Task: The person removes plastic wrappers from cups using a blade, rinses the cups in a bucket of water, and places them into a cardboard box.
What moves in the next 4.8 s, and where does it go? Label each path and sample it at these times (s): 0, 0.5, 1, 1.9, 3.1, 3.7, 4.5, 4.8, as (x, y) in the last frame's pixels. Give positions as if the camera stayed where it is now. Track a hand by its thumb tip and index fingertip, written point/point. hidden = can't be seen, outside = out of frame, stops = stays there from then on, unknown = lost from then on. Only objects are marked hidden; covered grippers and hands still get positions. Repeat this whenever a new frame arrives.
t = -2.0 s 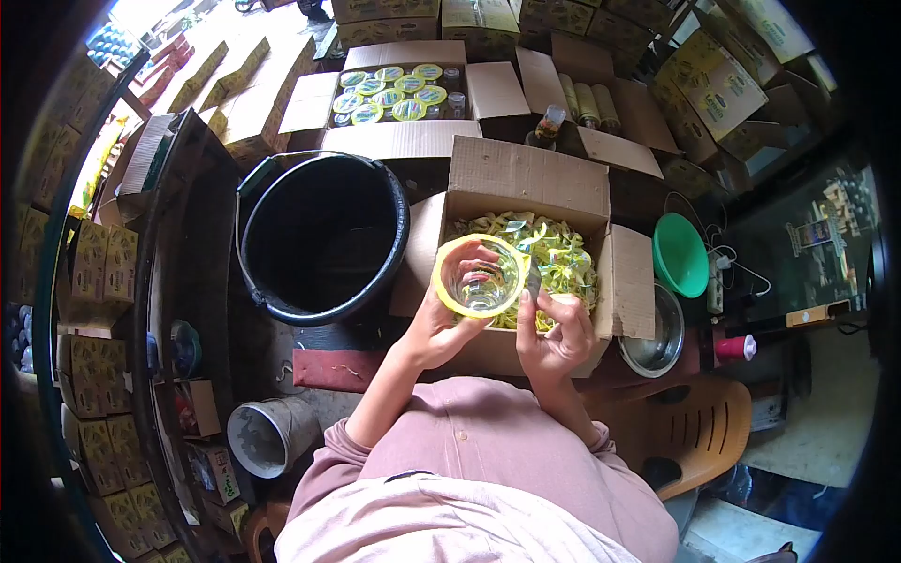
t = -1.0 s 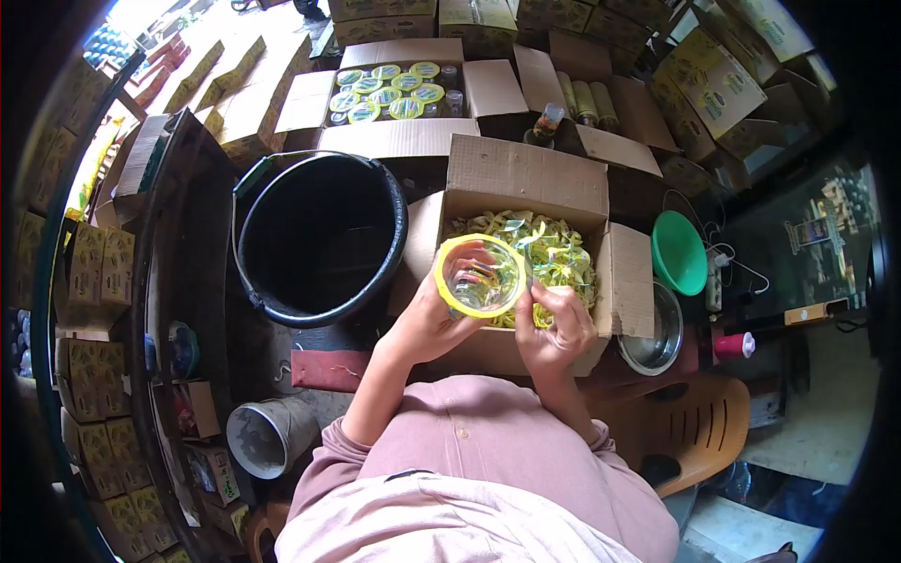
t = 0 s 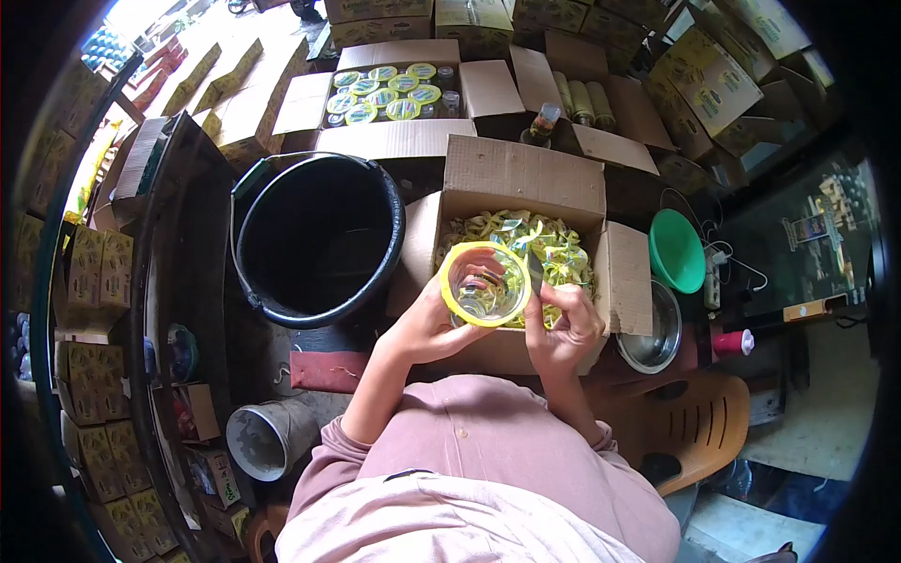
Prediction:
left hand: (498, 324)/(490, 251) (513, 319)/(495, 249) (509, 316)/(490, 256) (507, 319)/(491, 252) (506, 311)/(484, 252) (506, 310)/(483, 255) (498, 313)/(478, 263) (499, 323)/(483, 271)

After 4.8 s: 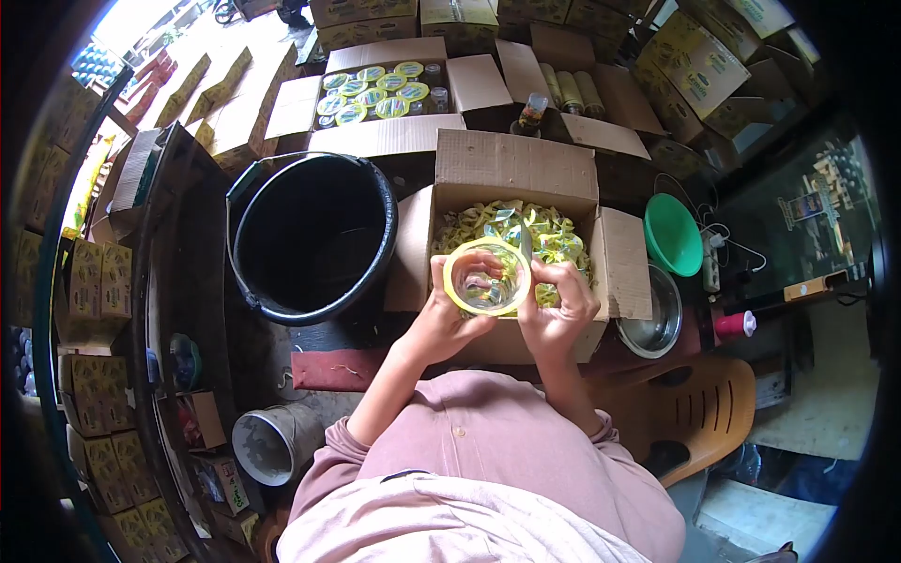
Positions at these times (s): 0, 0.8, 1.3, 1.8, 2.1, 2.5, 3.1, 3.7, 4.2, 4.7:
small metal blade: (525, 246) (530, 270) (530, 266) (536, 257) (532, 272) (544, 263) (534, 272) (530, 268) (526, 257) (536, 254)
left hand: (493, 308)/(474, 256) (507, 308)/(472, 242) (505, 307)/(474, 244) (503, 316)/(484, 253) (502, 311)/(478, 247) (503, 316)/(485, 250) (507, 322)/(482, 254) (502, 318)/(480, 257) (494, 316)/(485, 257) (500, 309)/(483, 239)
right hand: (526, 270)/(534, 268) (521, 287)/(532, 285) (522, 288)/(533, 285) (531, 281)/(542, 279) (528, 291)/(537, 290) (536, 287)/(546, 287) (530, 289)/(540, 291) (529, 288)/(536, 282) (528, 281)/(533, 278) (531, 281)/(540, 278)

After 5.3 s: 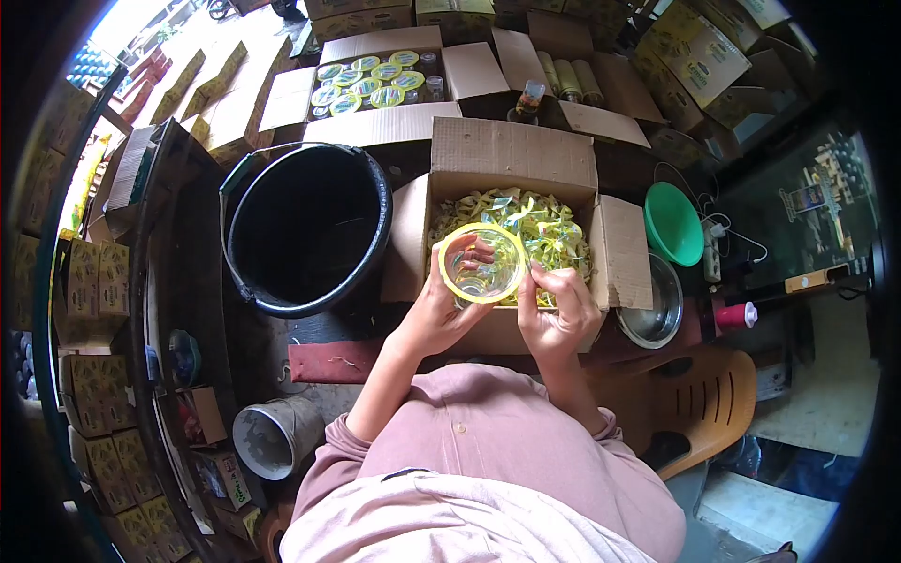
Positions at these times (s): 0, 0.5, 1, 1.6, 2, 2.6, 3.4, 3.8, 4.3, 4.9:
clear plastic cup with yellow rim: (483, 265) (485, 267) (488, 274) (482, 281) (477, 270) (489, 281) (487, 285) (482, 279) (483, 269) (485, 268)
small metal blade: (524, 256) (530, 246) (527, 252) (522, 254) (521, 258) (527, 248) (530, 259) (538, 264) (541, 271) (533, 271)
left hand: (494, 297)/(472, 237) (498, 306)/(482, 238) (500, 310)/(485, 243) (492, 317)/(490, 252) (507, 306)/(483, 242) (511, 321)/(498, 252) (508, 323)/(494, 252) (507, 317)/(492, 246) (506, 306)/(478, 245) (502, 303)/(473, 235)
right hand: (526, 273)/(531, 267) (531, 269)/(539, 262) (530, 273)/(534, 268) (527, 273)/(532, 268) (521, 276)/(528, 272) (523, 271)/(531, 265) (527, 279)/(536, 278) (529, 284)/(541, 286) stops

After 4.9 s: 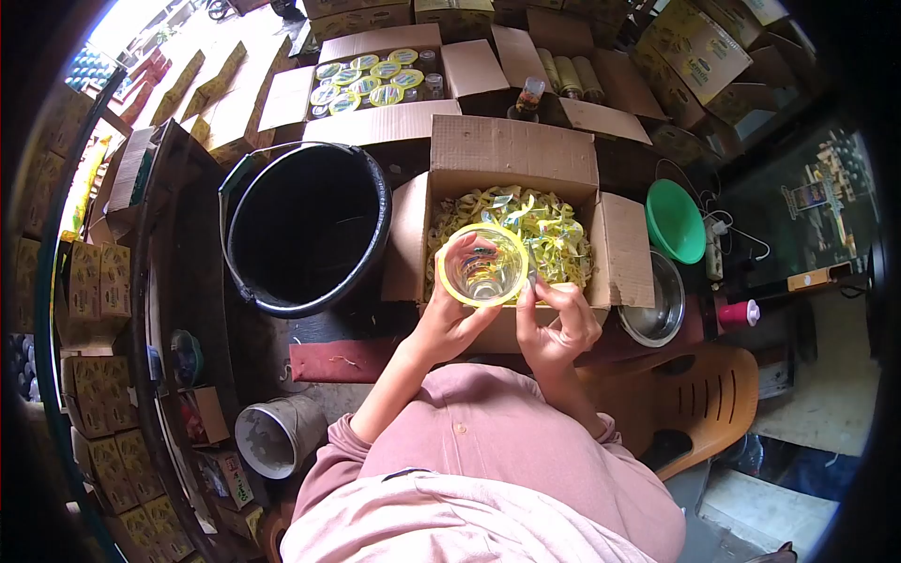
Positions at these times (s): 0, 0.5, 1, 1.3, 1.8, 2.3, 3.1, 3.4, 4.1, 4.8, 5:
left hand: (501, 302)/(471, 234) (510, 309)/(479, 244) (507, 303)/(474, 239) (505, 305)/(480, 244) (504, 309)/(484, 245) (503, 312)/(488, 247) (511, 307)/(477, 231) (508, 311)/(477, 235) (509, 307)/(475, 238) (507, 307)/(484, 242) (502, 309)/(482, 245)

